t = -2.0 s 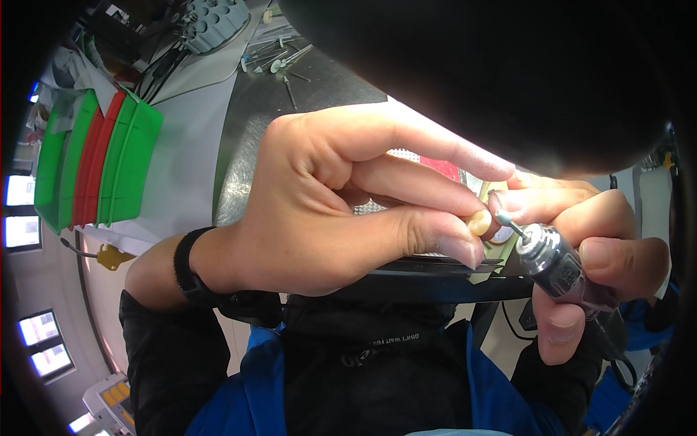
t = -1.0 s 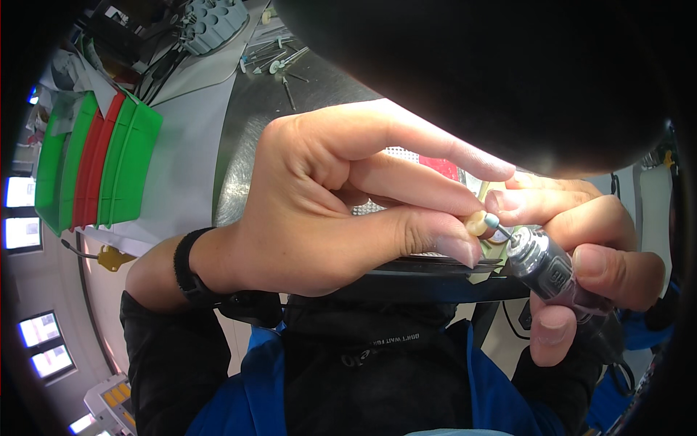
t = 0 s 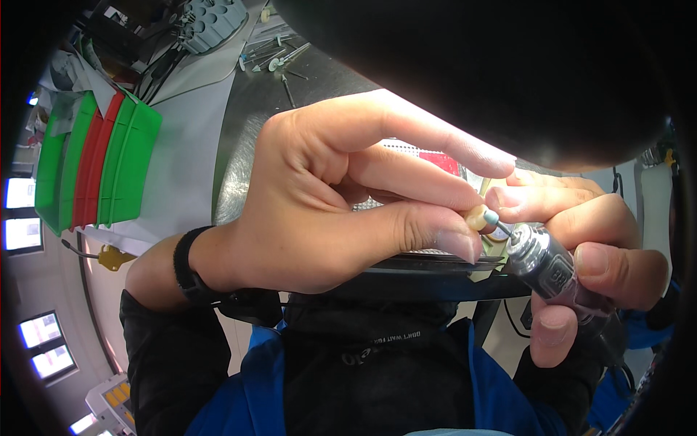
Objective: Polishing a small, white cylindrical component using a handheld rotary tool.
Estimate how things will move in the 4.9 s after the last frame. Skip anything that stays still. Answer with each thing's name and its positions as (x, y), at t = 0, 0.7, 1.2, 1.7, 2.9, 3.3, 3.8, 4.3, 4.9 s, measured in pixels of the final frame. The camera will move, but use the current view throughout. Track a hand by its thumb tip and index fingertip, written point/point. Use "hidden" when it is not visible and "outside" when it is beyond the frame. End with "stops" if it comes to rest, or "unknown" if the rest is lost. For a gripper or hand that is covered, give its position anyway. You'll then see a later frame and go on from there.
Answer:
small white dental crown: (477, 217) (457, 118) hidden hidden hidden hidden hidden hidden hidden
white dental arch model: hidden hidden (431, 111) (447, 112) (451, 135) (453, 137) (439, 130) (423, 123) (464, 145)
left hand: (436, 264)/(497, 133) (437, 150)/(445, 116) (442, 110)/(444, 89) (439, 116)/(442, 98) (425, 135)/(436, 104) (432, 138)/(441, 120) (452, 169)/(438, 110) (433, 167)/(425, 105) (435, 183)/(435, 126)
right hand: (544, 353)/(598, 248) (613, 113)/(588, 75) (557, 27)/(539, 4) (533, 36)/(525, 12) (460, 154)/(461, 114) (460, 153)/(458, 107) (466, 152)/(464, 110) (497, 123)/(470, 95) (513, 139)/(493, 111)

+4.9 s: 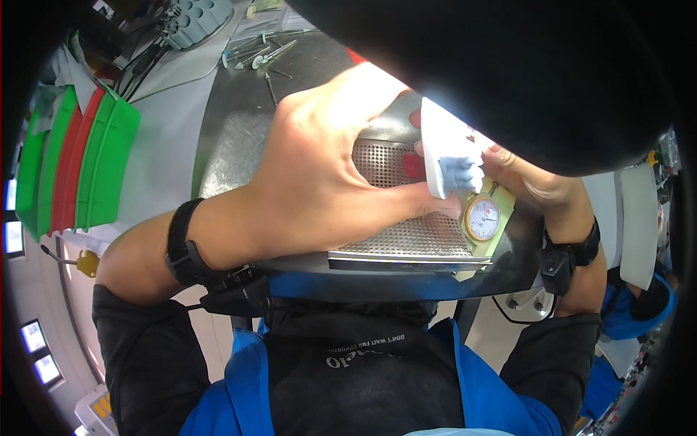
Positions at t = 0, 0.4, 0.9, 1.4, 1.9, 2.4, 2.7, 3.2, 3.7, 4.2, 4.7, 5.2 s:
white dental arch model: (450, 153) (449, 156) (442, 165) (419, 123) (425, 129) (422, 127) (416, 125) (440, 134) (435, 130) stops
left hand: (421, 190)/(423, 133) (419, 186)/(422, 133) (408, 192)/(410, 144) (434, 159)/(444, 122) (387, 106)/(425, 100) (444, 158)/(442, 119) (447, 167)/(434, 127) (456, 158)/(444, 125) (454, 160)/(438, 121) unknown
right hand: (498, 147)/(479, 119) (482, 150)/(459, 114) (470, 160)/(461, 148) (476, 136)/(468, 121) (474, 117)/(471, 106) (463, 120)/(458, 115) (463, 118)/(455, 109) (489, 119)/(474, 107) (493, 132)/(479, 119) (487, 131)/(458, 113) (491, 127)/(460, 110) (506, 134)/(488, 113)

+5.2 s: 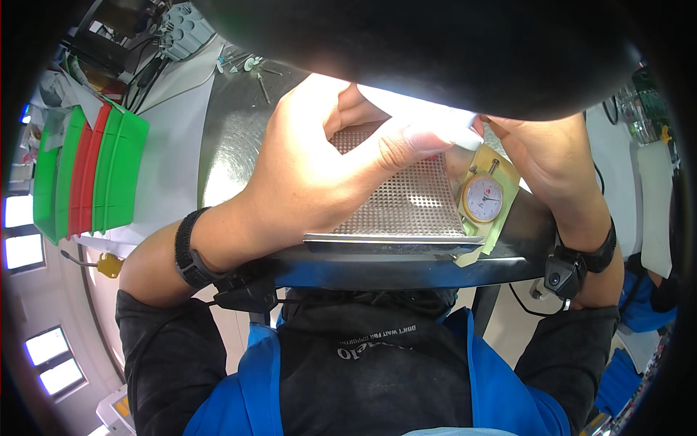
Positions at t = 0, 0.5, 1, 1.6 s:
left hand: (438, 141)/(426, 98) (425, 127)/(416, 96) (429, 131)/(421, 108) (426, 155)/(425, 111)
right hand: (506, 110)/(485, 89) (484, 122)/(473, 99) (458, 136)/(458, 84) (459, 141)/(454, 96)

